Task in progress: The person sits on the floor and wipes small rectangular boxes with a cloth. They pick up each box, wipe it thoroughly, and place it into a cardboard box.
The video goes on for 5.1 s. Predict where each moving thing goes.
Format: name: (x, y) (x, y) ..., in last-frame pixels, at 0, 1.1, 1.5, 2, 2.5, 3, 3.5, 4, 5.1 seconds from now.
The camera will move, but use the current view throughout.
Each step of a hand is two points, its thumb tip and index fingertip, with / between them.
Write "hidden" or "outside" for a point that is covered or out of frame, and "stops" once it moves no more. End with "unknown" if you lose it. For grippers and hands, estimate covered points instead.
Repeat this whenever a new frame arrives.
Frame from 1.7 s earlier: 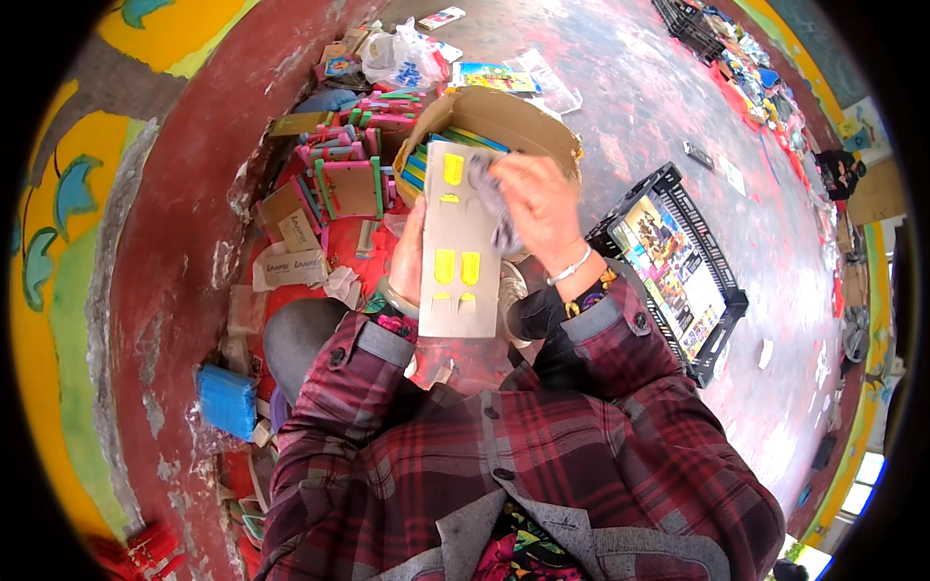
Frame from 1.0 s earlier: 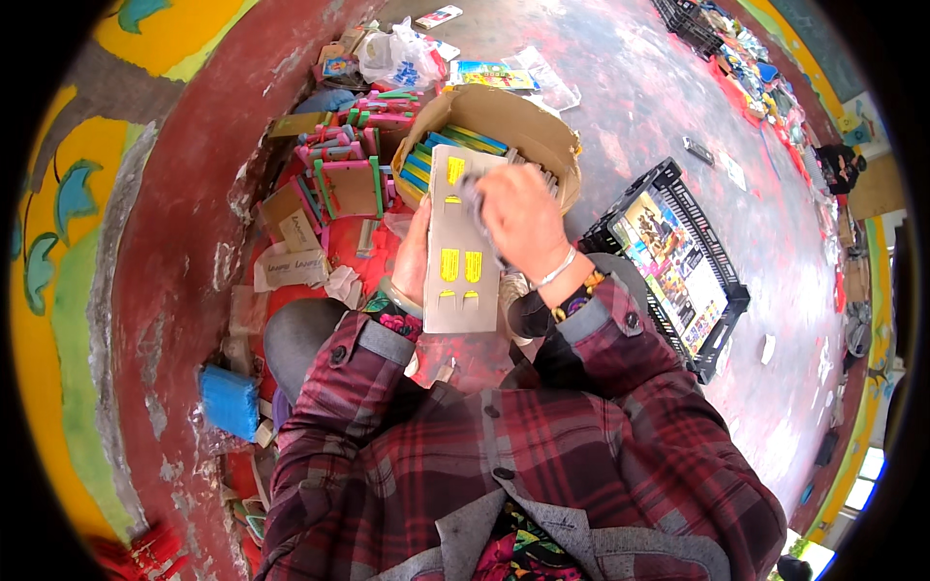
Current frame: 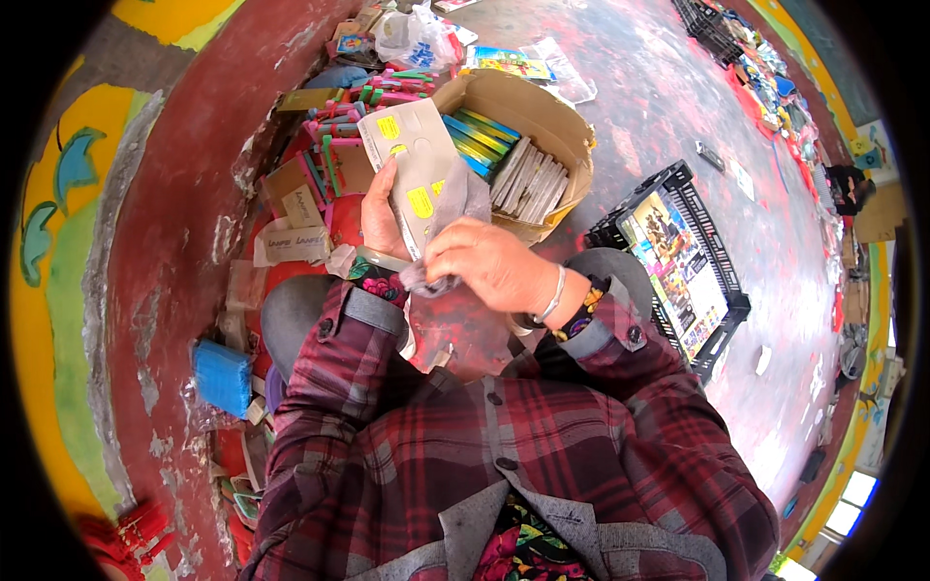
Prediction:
flat gray box with yellow cutouts: (421, 186) (439, 176) (425, 177) (455, 185) (445, 192) (471, 215) (489, 225) (440, 192) (416, 184)
gray wiping cloth: (433, 270) (460, 205) (493, 201) (500, 182) (459, 200) (445, 189) (555, 128) (423, 214) (427, 258)
left hand: (390, 159)/(427, 145) (416, 165)/(424, 143) (390, 159)/(401, 140) (433, 171)/(416, 140) (417, 167)/(453, 160) (427, 181)/(467, 173) (464, 187)/(512, 188) (399, 159)/(456, 155) (374, 154)/(427, 138)
right hand: (457, 271)/(440, 276) (479, 205)/(469, 165) (500, 182)/(488, 153) (493, 177)/(479, 155) (459, 211)/(469, 164) (464, 204)/(450, 159) (558, 140)/(568, 117) (446, 251)/(433, 221) (458, 259)/(439, 263)

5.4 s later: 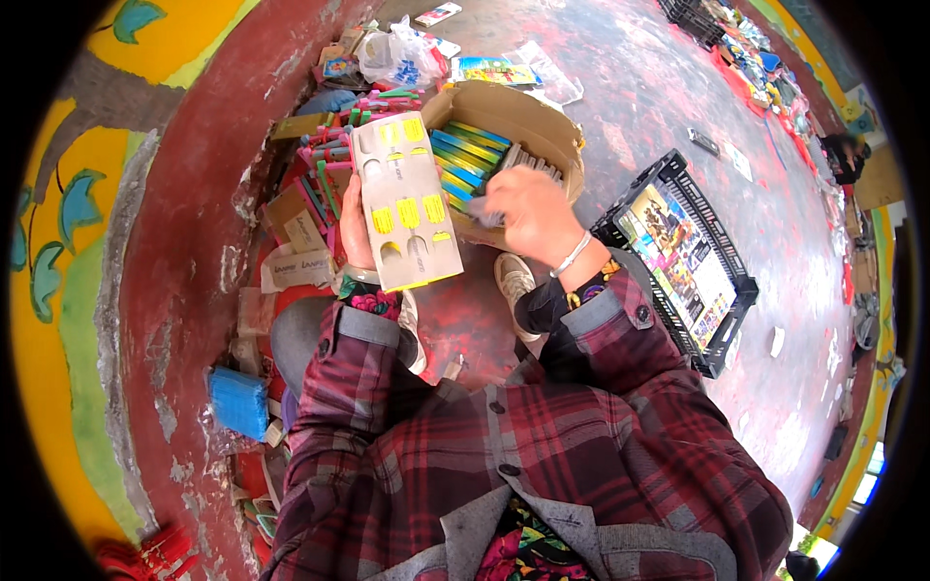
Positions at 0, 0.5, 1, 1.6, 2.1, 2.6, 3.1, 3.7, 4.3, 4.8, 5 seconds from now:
flat gray box with yellow cutouts: (405, 200) (431, 213) (476, 238) (485, 250) (419, 204) (422, 198) (463, 217) (385, 194) (460, 212) (411, 193) (397, 191)
gray wiping cloth: (485, 212) (413, 215) (544, 145) (524, 134) (410, 244) (532, 156) (500, 156) (481, 242) (445, 159) (420, 228) (447, 250)
left hand: (358, 172)/(412, 147) (385, 186)/(425, 167) (441, 205)/(486, 195) (470, 229)/(502, 215) (376, 180)/(426, 161) (385, 180)/(417, 160) (433, 201)/(455, 187) (359, 186)/(387, 169) (428, 192)/(440, 170) (376, 178)/(392, 163) (358, 179)/(373, 162)
right hand: (505, 210)/(487, 204) (441, 242)/(420, 206) (555, 129)/(552, 110) (532, 140)/(534, 110) (428, 280)/(403, 272) (549, 151)/(536, 124) (499, 155)/(495, 118) (506, 245)/(456, 219) (473, 193)/(446, 162) (462, 245)/(425, 245) (487, 255)/(453, 273)

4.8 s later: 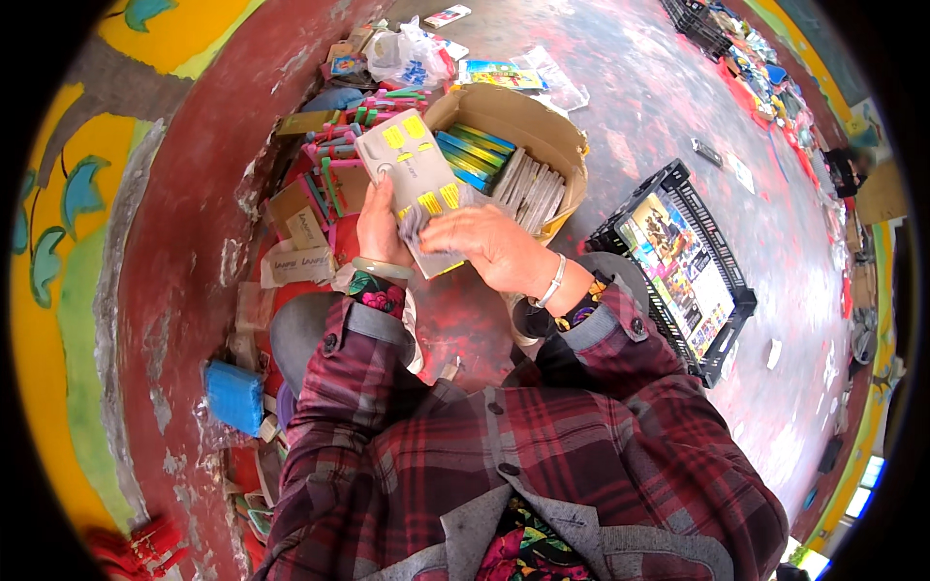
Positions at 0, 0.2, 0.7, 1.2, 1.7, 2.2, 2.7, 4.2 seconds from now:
flat gray box with yellow cutouts: (416, 193) (402, 191) (416, 190) (429, 191) (423, 203) (479, 248) (425, 199) (437, 228)
gray wiping cloth: (424, 228) (451, 251) (476, 207) (481, 245) (444, 215) (485, 145) (420, 235) (437, 198)
left hand: (382, 177)/(398, 162) (364, 177)/(379, 161) (382, 174)/(393, 158) (391, 174)/(440, 165) (392, 180)/(430, 180) (464, 196)/(488, 215) (408, 183)/(433, 194) (419, 194)/(475, 196)
right hand: (466, 246)/(429, 245) (490, 257)/(456, 274) (477, 205)/(473, 169) (463, 242)/(450, 205) (465, 244)/(453, 203) (493, 177)/(483, 169) (444, 279)/(433, 283) (445, 244)/(413, 220)

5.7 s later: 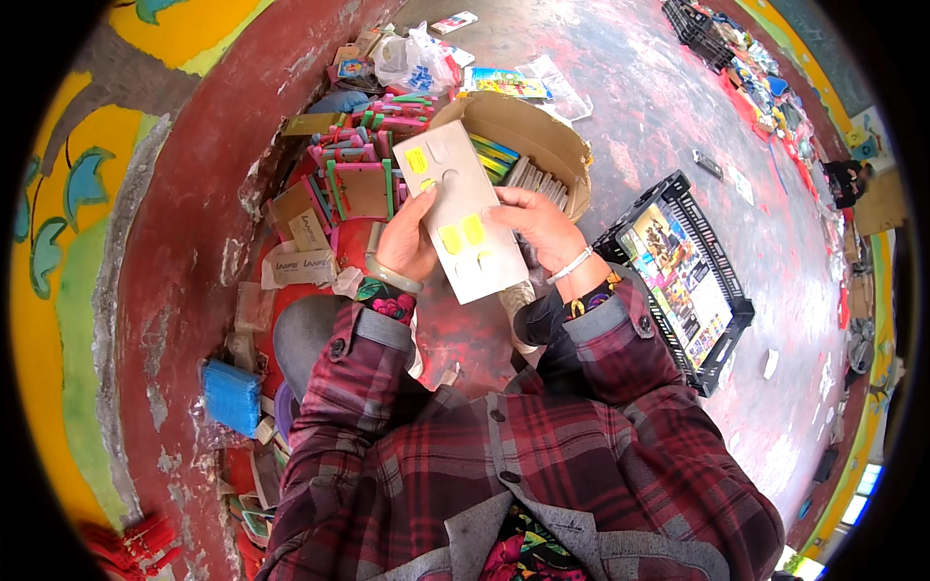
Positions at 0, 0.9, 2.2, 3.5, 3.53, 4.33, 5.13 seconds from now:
flat gray box with yellow cutouts: (459, 212) (454, 217) (502, 253) (433, 212) (427, 212) (436, 211) (468, 230)
gray wiping cloth: hidden (455, 210) (540, 164) (454, 242) (455, 246) (474, 238) hidden
left hand: (429, 189)/(445, 173) (401, 185)/(456, 170) (509, 272)/(523, 235) (397, 183)/(445, 171) (392, 183)/(440, 169) (418, 196)/(443, 175) (437, 211)/(466, 193)
right hand: (485, 210)/(473, 201) (455, 262)/(431, 231) (539, 153)/(540, 130) (466, 314)/(453, 308) (470, 319)/(456, 313) (465, 257)/(454, 207) (524, 168)/(476, 177)

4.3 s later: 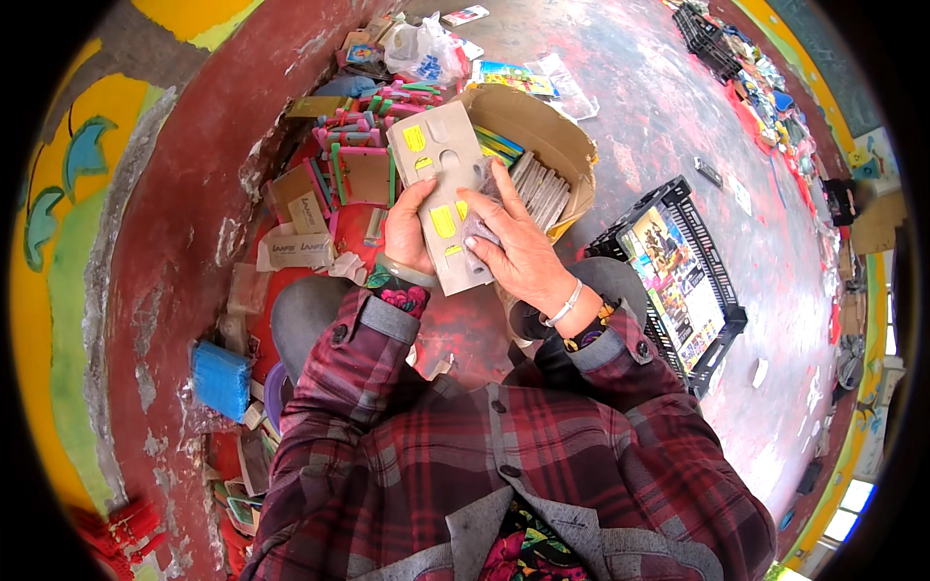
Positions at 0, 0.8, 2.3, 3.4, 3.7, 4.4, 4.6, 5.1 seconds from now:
flat gray box with yellow cutouts: (448, 196) (479, 216) (541, 201) stops
gray wiping cloth: (484, 225) hidden (429, 185) (442, 190) (440, 202) (556, 195) (543, 202) (535, 208)
left hand: (430, 180)/(455, 161) (447, 196)/(477, 181) (382, 163)/(419, 150) (404, 168)/(430, 156) (419, 180)/(420, 168) (253, 198)/(277, 188) (265, 272)/(275, 272) (324, 269)/(327, 280)
right hand: (474, 243)/(467, 192) (537, 159)/(487, 166) (548, 204)/(551, 204) (526, 213)/(531, 192) (460, 147)/(453, 143) (569, 156)/(547, 154) (557, 158)/(535, 161) (545, 164)/(523, 171)

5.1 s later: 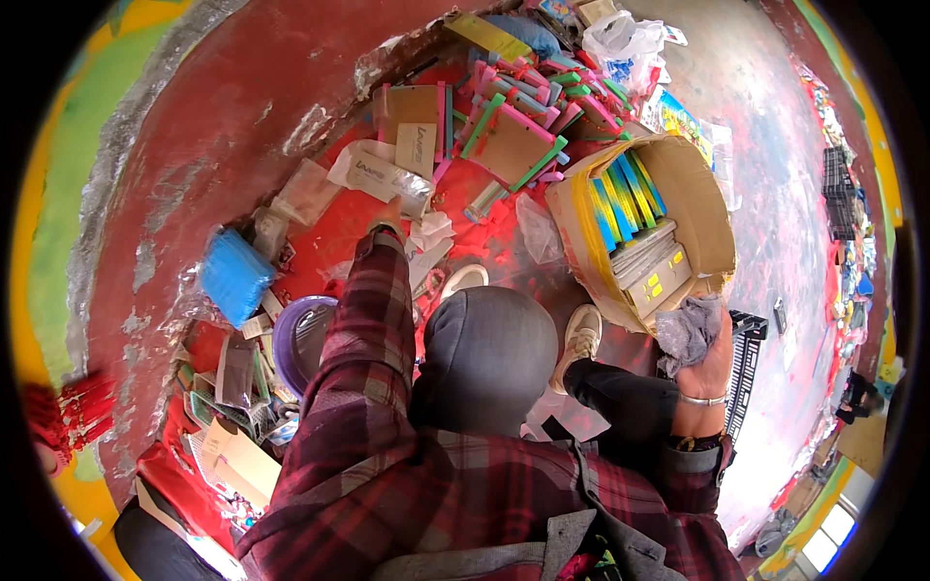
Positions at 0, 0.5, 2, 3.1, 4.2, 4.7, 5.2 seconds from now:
gray wiping cloth: (686, 333) (676, 332) (692, 305) (738, 264) (666, 313) (735, 253) (729, 285)
flat gray LANFEI box: (424, 264) (428, 277) (766, 458) (735, 418) (751, 354) (716, 373) (718, 363)
left hand: (401, 205)/(397, 217) (413, 267)/(395, 258) (588, 174)/(751, 154) (677, 273)/(702, 274) (641, 191)/(697, 205) (693, 301)/(698, 267) (688, 276)/(692, 249)
right hand: (721, 300)/(699, 291) (710, 304)/(685, 294) (738, 301)/(721, 270) (718, 293)/(762, 250) (639, 346)/(678, 303) (744, 271)/(741, 239) (754, 280)/(748, 258)

